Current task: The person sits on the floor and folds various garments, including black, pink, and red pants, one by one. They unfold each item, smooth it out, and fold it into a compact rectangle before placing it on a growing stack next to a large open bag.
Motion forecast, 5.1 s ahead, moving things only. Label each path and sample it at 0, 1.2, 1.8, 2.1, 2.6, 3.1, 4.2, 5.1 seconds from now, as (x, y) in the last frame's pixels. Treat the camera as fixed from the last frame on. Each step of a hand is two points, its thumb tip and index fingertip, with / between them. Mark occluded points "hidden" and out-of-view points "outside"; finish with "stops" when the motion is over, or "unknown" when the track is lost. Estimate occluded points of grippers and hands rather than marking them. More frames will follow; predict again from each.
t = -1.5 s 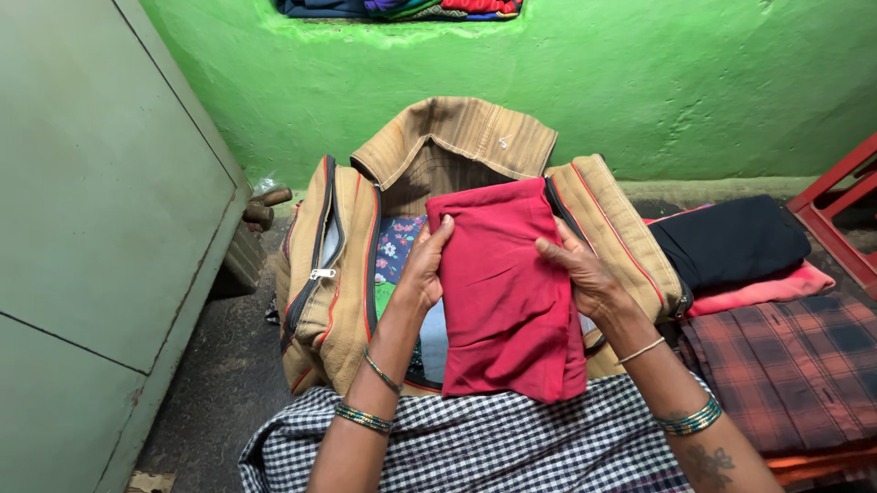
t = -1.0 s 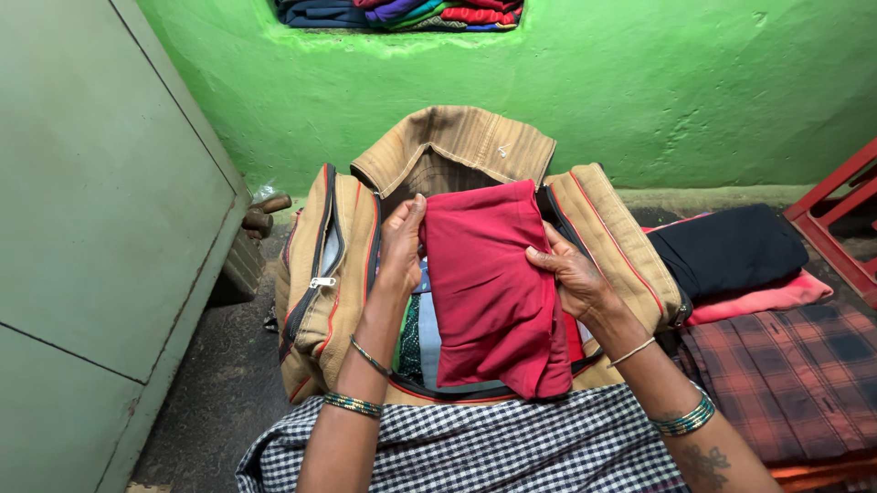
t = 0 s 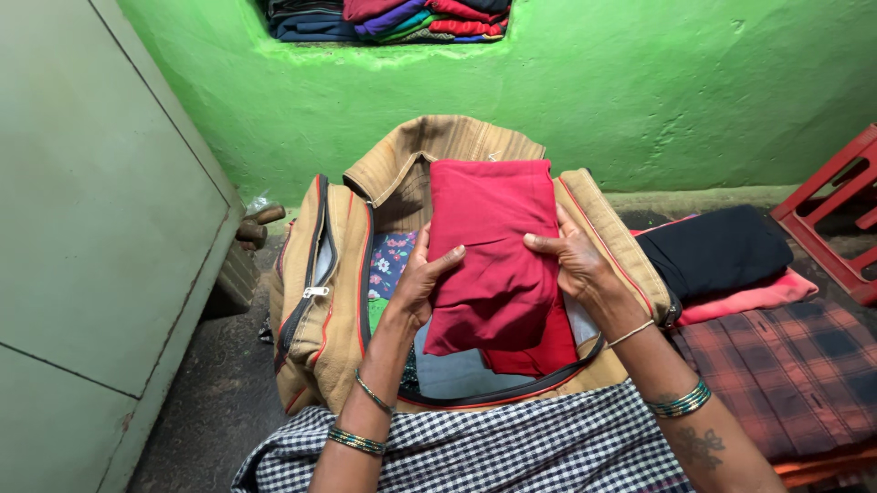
dark pink pants: (493, 255) (736, 215) (733, 259) (729, 256) (709, 260) (705, 258) (711, 257) (699, 260)
left hand: (463, 248)/(444, 215) (699, 189)/(699, 141) (707, 241)/(718, 214) (716, 292)/(705, 224) (684, 313)/(689, 236) (694, 320)/(689, 234) (686, 323)/(690, 238) (690, 317)/(681, 240)
right hand: (524, 237)/(530, 195) (773, 234)/(825, 195) (755, 282)/(798, 251) (770, 269)/(794, 259) (695, 246)/(728, 215) (694, 243)/(725, 217) (702, 279)/(732, 250) (684, 260)/(705, 236)

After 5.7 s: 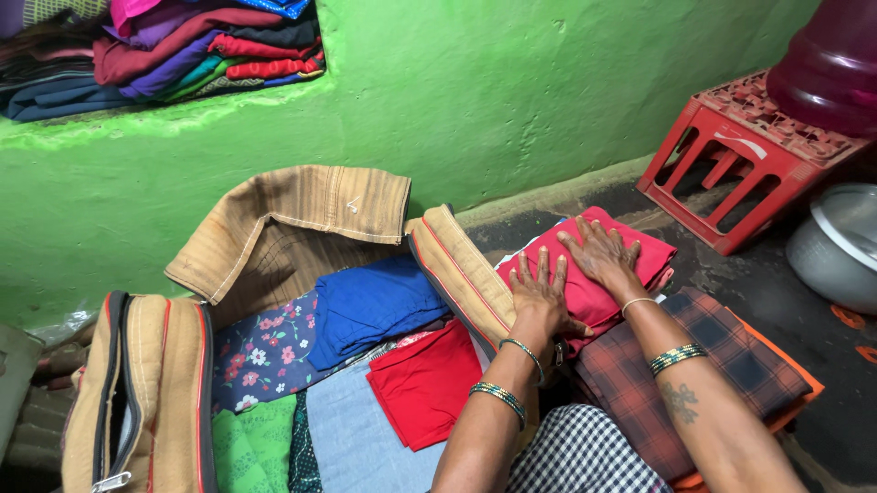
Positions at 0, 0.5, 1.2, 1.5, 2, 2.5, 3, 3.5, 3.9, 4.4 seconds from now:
dark pink pants: (584, 274) (586, 265) (594, 261) (603, 266) stops
bright red pants: (423, 385) (423, 385) (423, 385) (423, 385) (423, 385) (423, 385) (435, 386) (415, 404) (380, 430) (399, 388)
left hand: (591, 339)/(561, 256) (593, 327)/(565, 257) (590, 330)/(569, 256) (588, 314)/(568, 263) (438, 306)/(432, 291) (341, 383)/(340, 377) (348, 392)/(348, 390) (370, 392)/(364, 388) (372, 381)/(378, 358) (319, 396)/(292, 375)
right hand: (559, 237)/(581, 214) (576, 272)/(596, 237) (585, 287)/(601, 250) (582, 288)/(600, 250) (491, 294)/(487, 282) (377, 376)/(373, 376) (386, 398)/(389, 384) (400, 355)/(396, 350) (365, 363)/(360, 343) (388, 284)/(375, 268)

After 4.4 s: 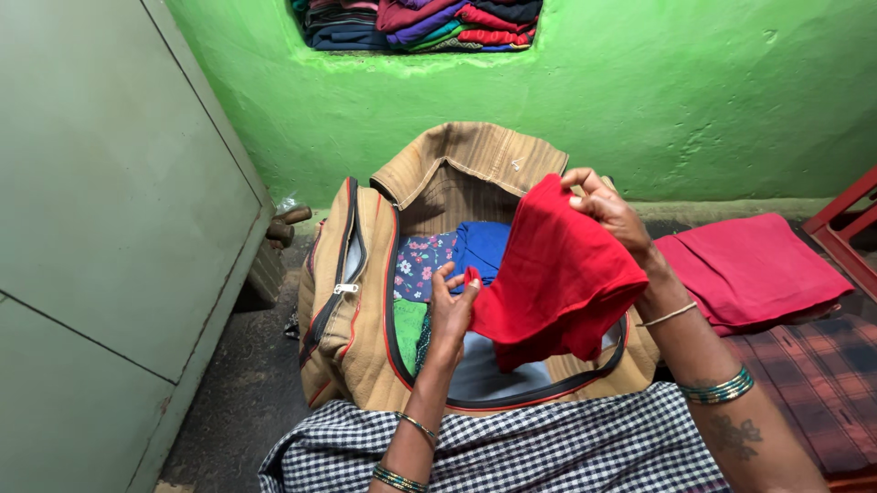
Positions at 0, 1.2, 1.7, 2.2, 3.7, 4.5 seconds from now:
bright red pants: (562, 274) (563, 266) (518, 338) (520, 329) (522, 325) (564, 248)
left hand: (476, 281)/(456, 264) (452, 297)/(441, 294) (480, 241)/(482, 244) (488, 248)/(491, 229) (506, 253)/(494, 226) (492, 339)/(497, 323)
right hand: (572, 199)/(564, 185) (577, 170)/(567, 157) (497, 262)/(487, 256) (521, 244)/(510, 242) (523, 247)/(514, 246) (623, 128)/(614, 134)

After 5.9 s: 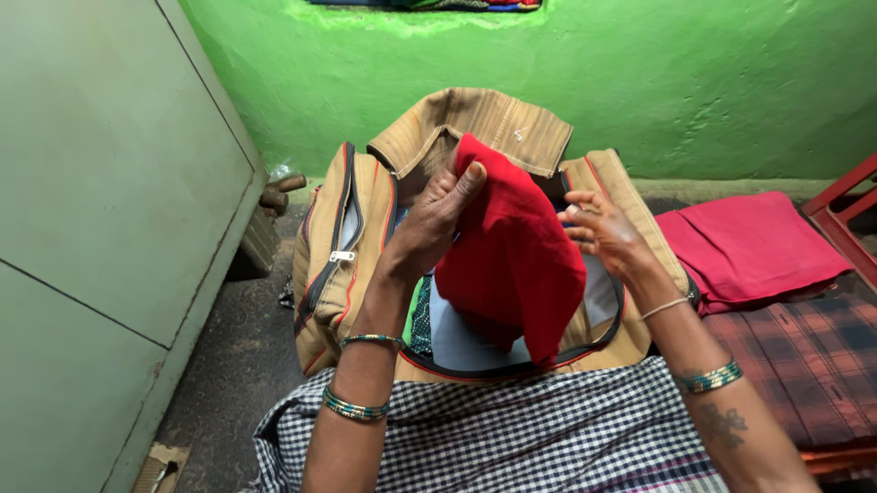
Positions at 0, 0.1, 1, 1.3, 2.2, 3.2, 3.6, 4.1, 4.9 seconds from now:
bright red pants: (510, 253) (511, 250) (510, 210) (506, 204) (506, 218) (502, 228) (511, 241) (521, 204) (533, 162)
left hand: (476, 171)/(499, 159) (472, 173)/(496, 179) (470, 141)/(446, 96) (473, 126)/(471, 90) (475, 130)/(467, 90) (481, 138)/(464, 128) (510, 147)/(494, 136) (488, 229)/(483, 207) (481, 276)/(494, 268)
right hand: (572, 211)/(569, 200) (567, 204)/(551, 202) (571, 134)/(567, 98) (576, 122)/(575, 80) (575, 131)/(576, 89) (580, 137)/(592, 123) (541, 154)/(536, 144) (584, 115)/(553, 101) (630, 52)/(624, 40)

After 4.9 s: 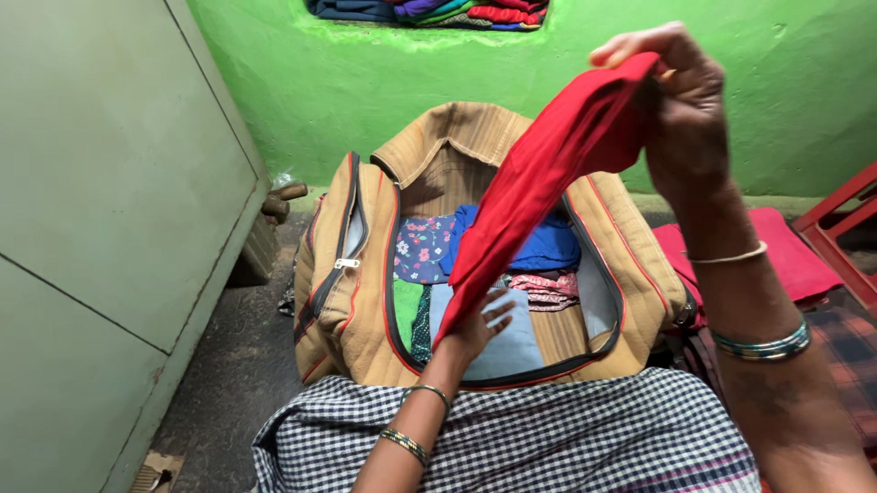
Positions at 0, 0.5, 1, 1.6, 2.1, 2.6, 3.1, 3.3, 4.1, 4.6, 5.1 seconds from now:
bright red pants: (537, 175) (584, 231) (558, 248) (563, 262) (570, 267) (557, 267) (553, 272) (549, 271) (526, 284) (516, 290) (472, 297)
left hand: (482, 287)/(495, 279) (462, 267)/(449, 238) unknown
right hand: (634, 75)/(628, 64) (759, 170)/(766, 164) (718, 181)/(714, 181) (741, 206)/(742, 209) (750, 219)/(745, 210) (742, 216)/(736, 212) (732, 224)/(731, 221) (730, 224)/(728, 222) (706, 217)/(701, 214) (692, 233)/(675, 220) (541, 295)/(526, 293)

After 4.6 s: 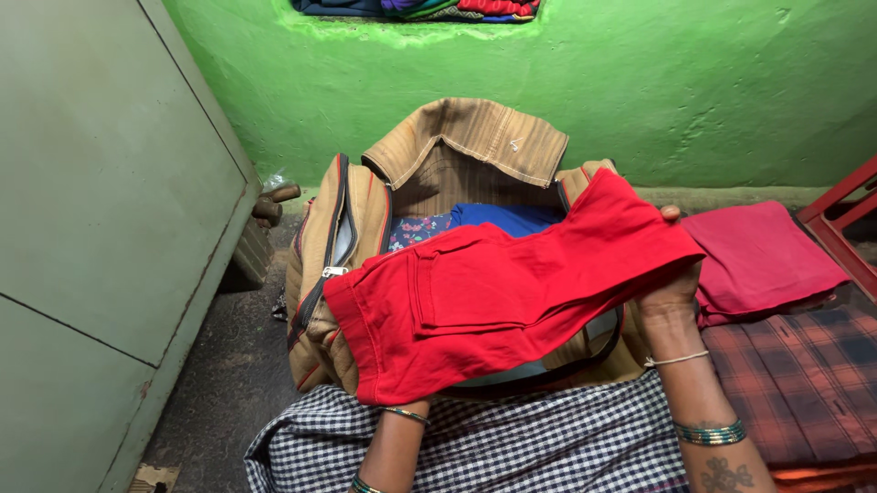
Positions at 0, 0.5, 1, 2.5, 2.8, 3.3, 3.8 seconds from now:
bright red pants: (507, 292) (458, 305) (449, 305) (487, 286) (507, 278) (523, 286) (527, 288)
right hand: (687, 230)/(670, 216) (530, 300)/(514, 300) (503, 294)/(492, 260) (590, 242)/(569, 236) (568, 252)/(550, 239) (524, 294)/(516, 243) (580, 252)/(541, 247)

